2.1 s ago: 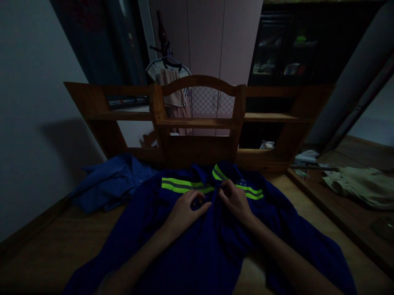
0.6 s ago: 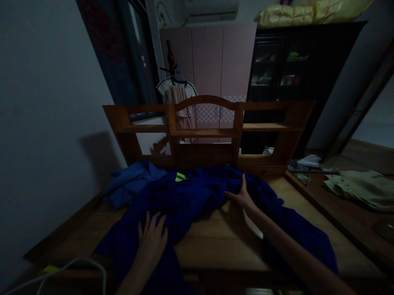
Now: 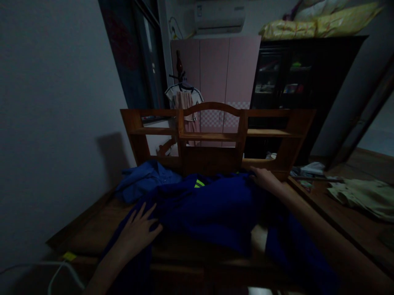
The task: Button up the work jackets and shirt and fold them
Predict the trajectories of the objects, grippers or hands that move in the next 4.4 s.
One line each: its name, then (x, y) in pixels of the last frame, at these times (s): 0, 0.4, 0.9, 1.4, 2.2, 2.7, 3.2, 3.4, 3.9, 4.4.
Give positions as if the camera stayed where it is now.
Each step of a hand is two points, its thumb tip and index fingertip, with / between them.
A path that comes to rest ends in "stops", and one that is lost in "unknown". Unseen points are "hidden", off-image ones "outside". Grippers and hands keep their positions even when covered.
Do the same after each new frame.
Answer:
dark blue work jacket with neon stripes: (215, 213) (217, 224) (218, 218) (217, 221) stops
right hand: (253, 178)/(250, 173) (233, 187)/(229, 184) (223, 197)/(219, 195) (220, 199)/(219, 198) (222, 198)/(220, 199) (222, 200)/(222, 198) (223, 198)/(223, 198) (223, 196)/(224, 197) (222, 198)/(225, 198) (221, 197)/(222, 196)

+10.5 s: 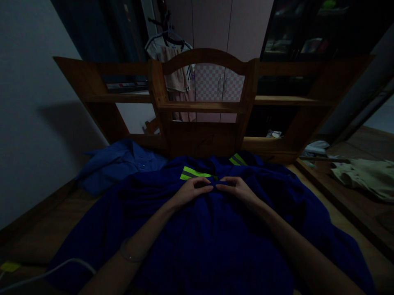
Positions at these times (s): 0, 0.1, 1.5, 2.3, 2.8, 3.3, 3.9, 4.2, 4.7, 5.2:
dark blue work jacket with neon stripes: (211, 220) (211, 221) (211, 220) (214, 235) (212, 241) (212, 243) (210, 241) stops
left hand: (213, 188)/(213, 187) (213, 188)/(213, 186) (213, 187)/(212, 184) (199, 225)/(194, 221) (198, 231)/(194, 227) (198, 231)/(195, 228) (193, 233)/(197, 232) (194, 227)/(196, 226) (195, 229)/(193, 223) (197, 231)/(194, 225)
right hand: (218, 186)/(218, 187) (218, 186)/(218, 186) (218, 186)/(216, 185) (212, 207)/(205, 197) (205, 228)/(198, 216) (205, 230)/(199, 219) (203, 233)/(202, 227) (203, 233)/(202, 227) (201, 230)/(199, 224) (200, 229)/(198, 225)

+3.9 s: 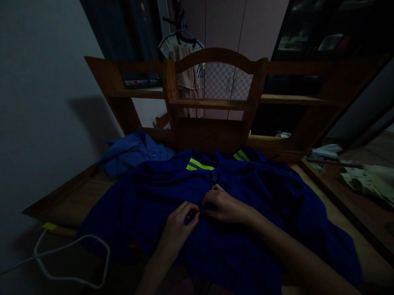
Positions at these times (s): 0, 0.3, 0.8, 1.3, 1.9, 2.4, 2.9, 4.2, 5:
left hand: (196, 214)/(199, 213) (197, 209)/(199, 208) (198, 210)/(196, 205) (199, 212)/(197, 208) (198, 209)/(198, 209) (197, 209)/(195, 206) (195, 209)/(193, 199) (195, 210)/(193, 207) (194, 211)/(195, 208)
right hand: (205, 214)/(203, 209) (204, 214)/(204, 210) (202, 211)/(201, 207) (202, 210)/(200, 207) (202, 208)/(199, 203) (202, 209)/(200, 202) (200, 209)/(198, 201) (200, 209)/(199, 202) (199, 206)/(199, 200)

